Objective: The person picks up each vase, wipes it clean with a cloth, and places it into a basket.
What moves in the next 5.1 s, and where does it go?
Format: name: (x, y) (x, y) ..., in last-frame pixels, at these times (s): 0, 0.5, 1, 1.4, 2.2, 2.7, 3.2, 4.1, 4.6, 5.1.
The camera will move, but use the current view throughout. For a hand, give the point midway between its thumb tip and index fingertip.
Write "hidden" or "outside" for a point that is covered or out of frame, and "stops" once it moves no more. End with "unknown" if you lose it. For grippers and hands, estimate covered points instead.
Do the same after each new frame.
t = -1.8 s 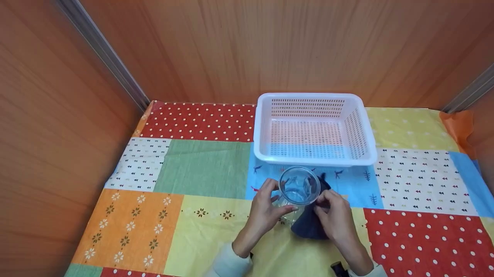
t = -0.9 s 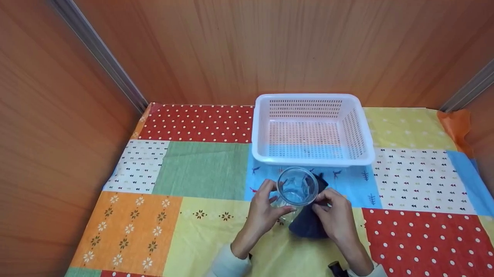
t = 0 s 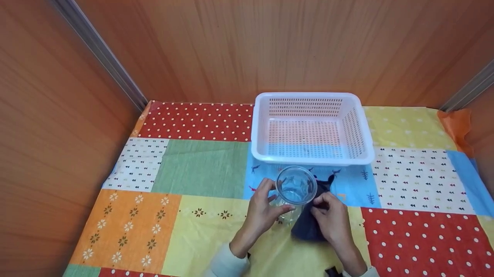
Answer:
dark blue cloth: (311, 214) (312, 208) stops
right hand: (308, 207) (310, 202) (310, 200) (307, 203) (307, 195) (308, 200) (307, 193) (308, 204) (307, 204) (306, 198)

